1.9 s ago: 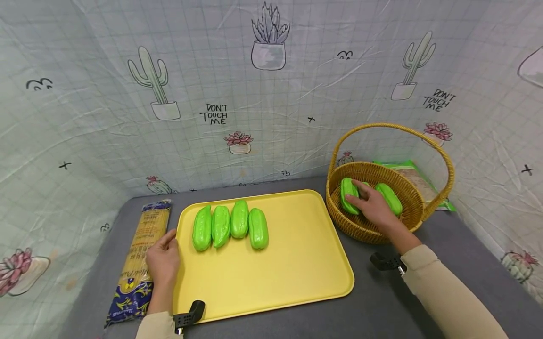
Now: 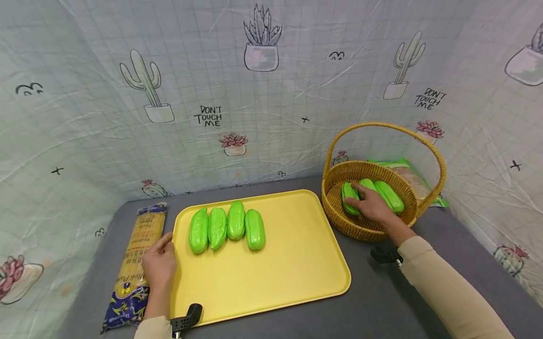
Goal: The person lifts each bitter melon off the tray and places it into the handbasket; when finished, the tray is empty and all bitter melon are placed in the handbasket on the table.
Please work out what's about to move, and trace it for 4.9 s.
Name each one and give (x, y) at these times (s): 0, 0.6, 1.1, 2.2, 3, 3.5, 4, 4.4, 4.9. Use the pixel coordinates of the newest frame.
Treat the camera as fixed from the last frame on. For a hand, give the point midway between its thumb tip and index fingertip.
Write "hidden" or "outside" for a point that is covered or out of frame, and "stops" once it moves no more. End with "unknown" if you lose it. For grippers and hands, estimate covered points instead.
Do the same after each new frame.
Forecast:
right hand: (347, 191) (347, 191) (349, 190) (337, 188) (304, 195) (278, 207) (264, 216) (255, 221) (252, 224)

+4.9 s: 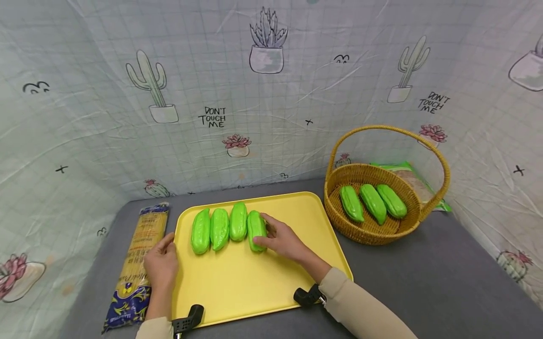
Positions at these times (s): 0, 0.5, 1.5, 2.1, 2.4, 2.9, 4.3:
green bitter melon: (256, 232) (257, 231) (259, 230) (260, 225) (261, 225) (265, 222) (320, 201)
right hand: (254, 226) (253, 227) (254, 226) (258, 222) (259, 222) (264, 219) (326, 199)

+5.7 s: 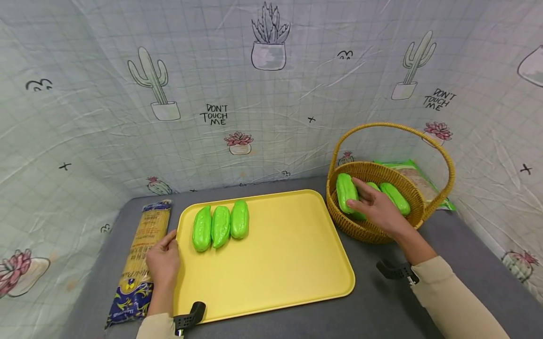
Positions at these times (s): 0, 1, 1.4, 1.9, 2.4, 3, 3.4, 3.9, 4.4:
green bitter melon: (346, 193) (344, 197) (343, 199) (342, 203) stops

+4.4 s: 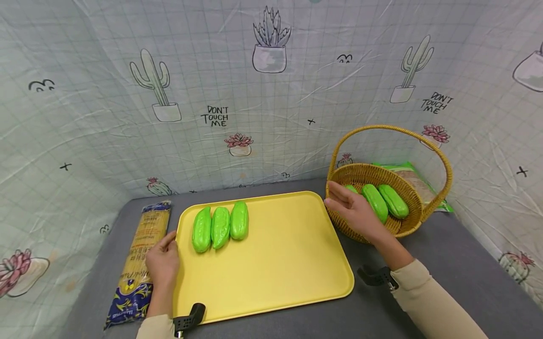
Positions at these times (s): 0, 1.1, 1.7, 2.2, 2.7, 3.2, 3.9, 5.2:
green bitter melon: (239, 220) (239, 220) (239, 220) (238, 220) (239, 220) (240, 220) (243, 217) (256, 217)
right hand: (327, 191) (261, 209) (243, 212) (236, 212) (234, 213) (237, 214) (239, 212) (254, 213)

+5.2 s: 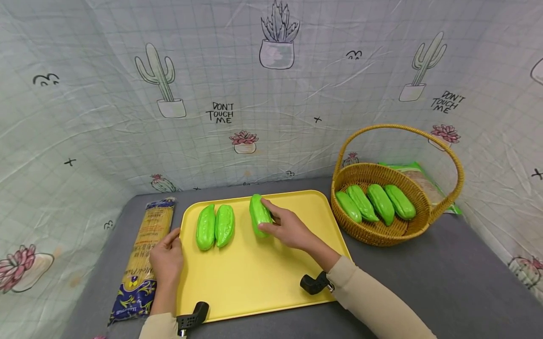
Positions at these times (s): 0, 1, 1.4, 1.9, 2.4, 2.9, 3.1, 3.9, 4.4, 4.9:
green bitter melon: (260, 216) (291, 210) (309, 206) (328, 200) (349, 198) (368, 194) (375, 193) (392, 196) stops
right hand: (258, 211) (290, 208) (309, 204) (329, 196) (350, 192) (369, 189) (376, 188) (389, 188) (389, 188) (393, 187)

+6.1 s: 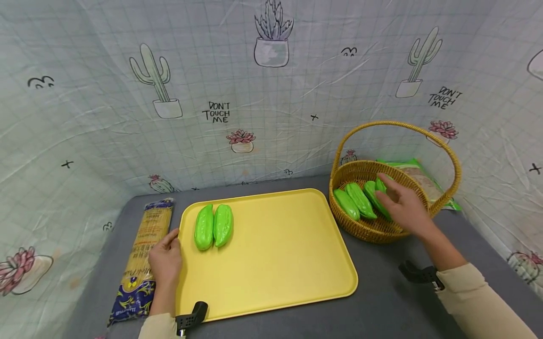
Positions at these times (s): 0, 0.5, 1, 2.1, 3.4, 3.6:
right hand: (375, 181) (345, 187) (299, 199) (235, 217) (219, 219) (218, 220)

